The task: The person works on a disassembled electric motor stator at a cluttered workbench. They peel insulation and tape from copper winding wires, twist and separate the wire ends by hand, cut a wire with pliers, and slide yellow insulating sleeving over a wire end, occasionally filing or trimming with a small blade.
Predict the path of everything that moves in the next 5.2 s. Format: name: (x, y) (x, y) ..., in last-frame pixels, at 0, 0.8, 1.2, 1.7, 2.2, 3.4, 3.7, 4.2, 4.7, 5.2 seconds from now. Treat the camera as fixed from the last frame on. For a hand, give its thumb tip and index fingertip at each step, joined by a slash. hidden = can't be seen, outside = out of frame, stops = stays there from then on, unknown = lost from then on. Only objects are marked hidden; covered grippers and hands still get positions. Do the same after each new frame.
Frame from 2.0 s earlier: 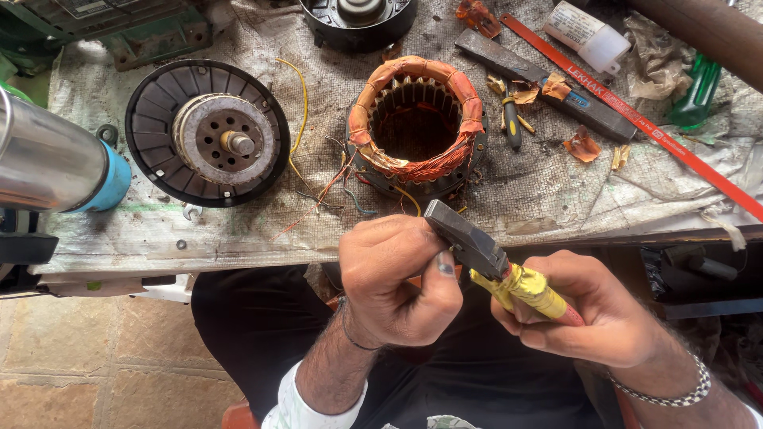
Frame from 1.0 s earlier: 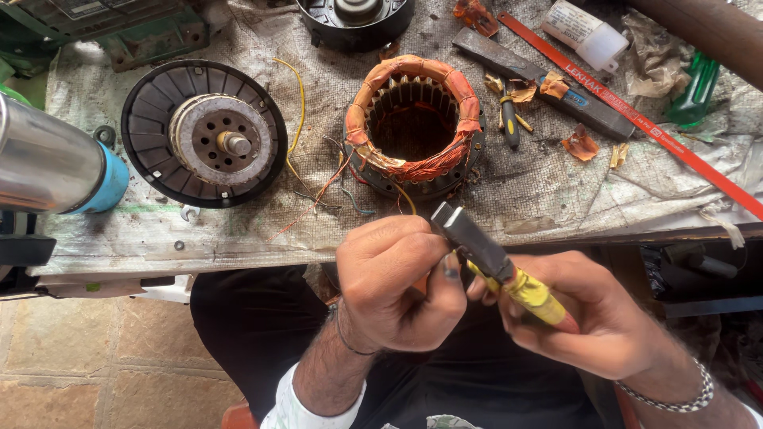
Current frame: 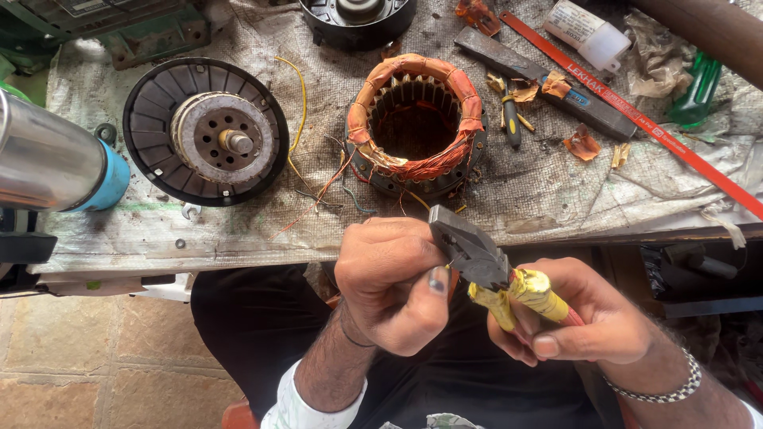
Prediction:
pliers with red and yellow handles: (501, 284) (501, 281) (501, 281) (499, 282) (504, 285) (604, 99) stops
yellow sleeved wire: (422, 204) (417, 206) (420, 206) (412, 204) (427, 209) (459, 212) (461, 210) (488, 215) (486, 211) (483, 208)
left hand: (435, 276)/(435, 279) (433, 270)/(449, 261) (436, 273)/(433, 276) (436, 267)/(434, 273) (435, 280)/(437, 282) (505, 251)/(503, 233) (502, 250)/(504, 236) (487, 226)/(503, 201) (479, 221)/(500, 198) (476, 219)/(495, 197)
right hand: (541, 350)/(529, 335) (537, 342)/(531, 324) (538, 349)/(533, 335) (517, 339)/(499, 298) (551, 351)/(544, 336) (528, 258)/(512, 204) (518, 234)/(520, 218) (533, 195)/(548, 184) (490, 214)/(514, 185) (492, 215)/(512, 189)

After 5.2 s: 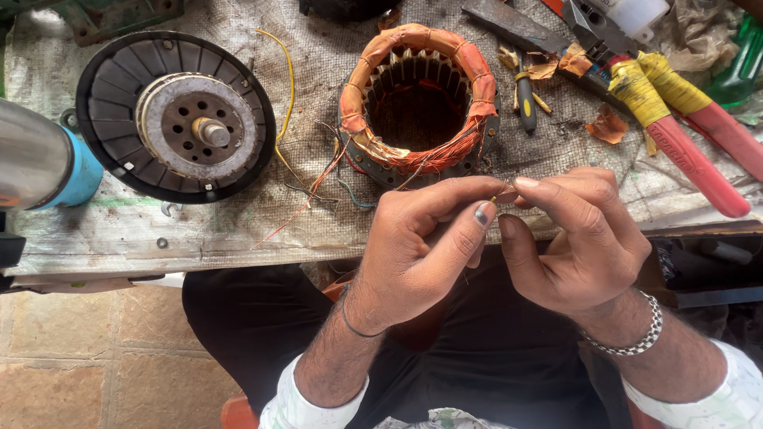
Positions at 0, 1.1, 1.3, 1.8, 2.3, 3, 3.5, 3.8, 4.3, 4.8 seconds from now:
small file with black and yellow handle: (521, 76) (521, 76) (521, 76) (521, 76) (521, 76) (521, 76) (558, 81) (620, 92) (606, 106) (745, 47)
right hand: (502, 206)/(526, 179) (522, 197)/(510, 172) (531, 197)/(524, 167) (519, 203)/(504, 173) (526, 190)/(518, 151) (525, 139)/(544, 118) (578, 116)/(581, 88) (685, 94)/(651, 70) (602, 118)/(620, 82) (665, 87)/(660, 68)

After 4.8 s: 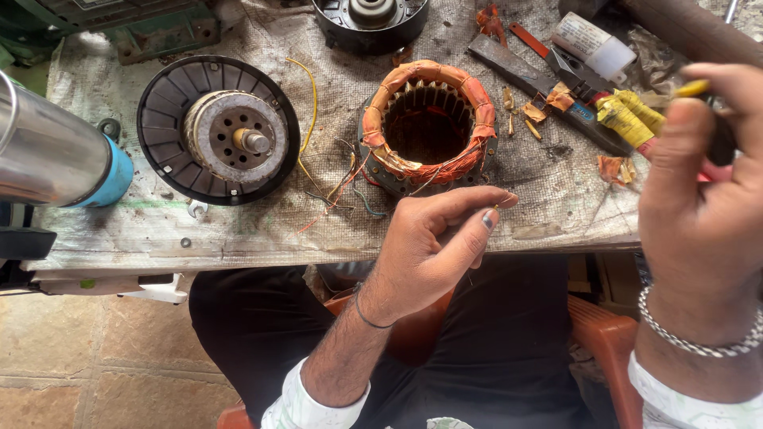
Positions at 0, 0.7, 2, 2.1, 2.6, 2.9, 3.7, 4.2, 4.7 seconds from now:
small file with black and yellow handle: (691, 91) (603, 146) (543, 208) (541, 211) (524, 221) (517, 224) (526, 227) (526, 226) (562, 212)
yellow sleeved wire: (496, 207) (495, 206) (488, 203) (488, 205) (491, 213) (487, 212) (487, 210) (488, 210) (483, 199)
right hand: (633, 120)/(629, 106) (597, 139)/(607, 156) (560, 204)/(538, 201) (560, 207)/(537, 199) (526, 224)/(535, 204) (518, 231)/(528, 212) (510, 226)/(534, 212) (509, 229)/(534, 216) (565, 222)/(566, 193)

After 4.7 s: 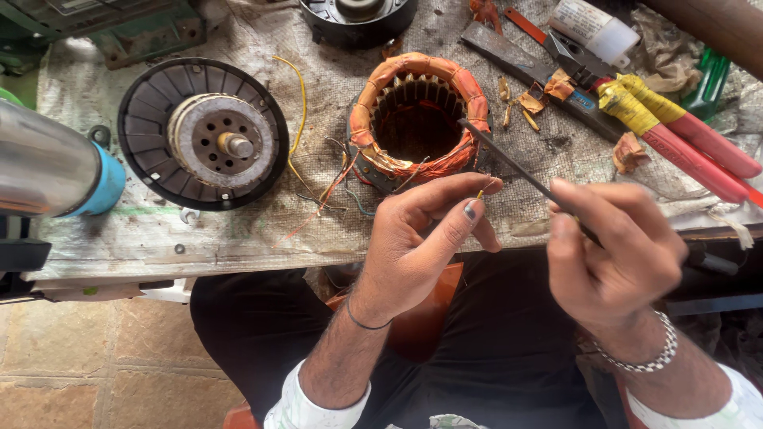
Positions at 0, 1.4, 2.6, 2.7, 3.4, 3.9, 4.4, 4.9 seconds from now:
small file with black and yellow handle: (563, 206) (536, 209) (531, 214) (532, 214) (548, 217) (537, 193) (542, 215) (531, 209)
yellow sleeved wire: (480, 194) (465, 185) (461, 185) (463, 185) (468, 191) (469, 192) (468, 197) (467, 201)
left hand: (475, 209)/(497, 184) (460, 199)/(478, 171) (454, 198)/(476, 175) (456, 198)/(477, 174) (461, 201)/(481, 179) (460, 201)/(483, 181) (454, 198)/(474, 179) (451, 198)/(470, 175)
right hand: (568, 215)/(568, 186) (564, 223)/(537, 205) (566, 226)/(535, 209) (563, 225)/(534, 208) (575, 226)/(549, 210) (573, 213)/(545, 192) (574, 224)/(546, 204) (568, 227)/(540, 206)

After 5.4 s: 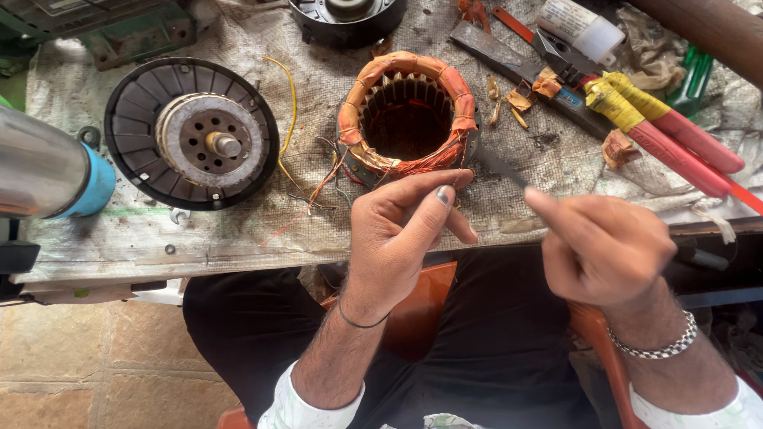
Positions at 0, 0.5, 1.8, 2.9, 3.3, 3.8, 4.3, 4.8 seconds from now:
small file with black and yellow handle: (531, 192) (530, 210) (530, 195) (608, 227) (568, 234) (559, 224) (564, 246) (552, 255)
yellow sleeved wire: (458, 203) (457, 207) (459, 205) (458, 208) (460, 205) (468, 209) (488, 231) (509, 255)
left hand: (446, 194)/(468, 177) (445, 196)/(466, 179) (447, 196)/(467, 180) (446, 194)/(471, 175) (443, 200)/(476, 175) (451, 208)/(479, 190) (462, 210)/(485, 198) (512, 274)/(506, 244)
right hand: (568, 212)/(539, 189) (566, 222)/(534, 201) (567, 214)/(538, 192) (599, 225)/(624, 192) (563, 235)/(575, 197) (553, 219)/(565, 181) (530, 228)/(562, 195) (532, 234)/(547, 230)

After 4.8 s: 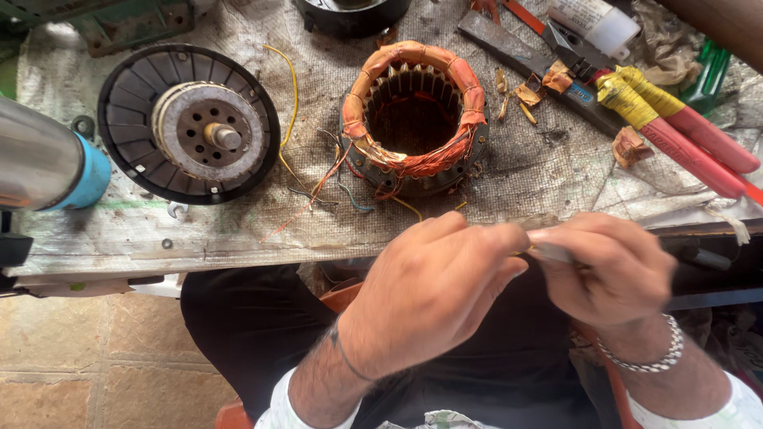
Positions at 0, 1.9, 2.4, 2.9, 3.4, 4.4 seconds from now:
small file with black and yellow handle: (558, 254) hidden (578, 95) (555, 107) (528, 86) (528, 86)
yellow sleeved wire: (515, 254) hidden (549, 30) (539, 32) stops
left hand: (518, 274)/(513, 244) (395, 134)/(381, 108) (451, 201)/(412, 163) (449, 227)/(461, 210) (420, 178)/(421, 164) (444, 199)/(421, 172)

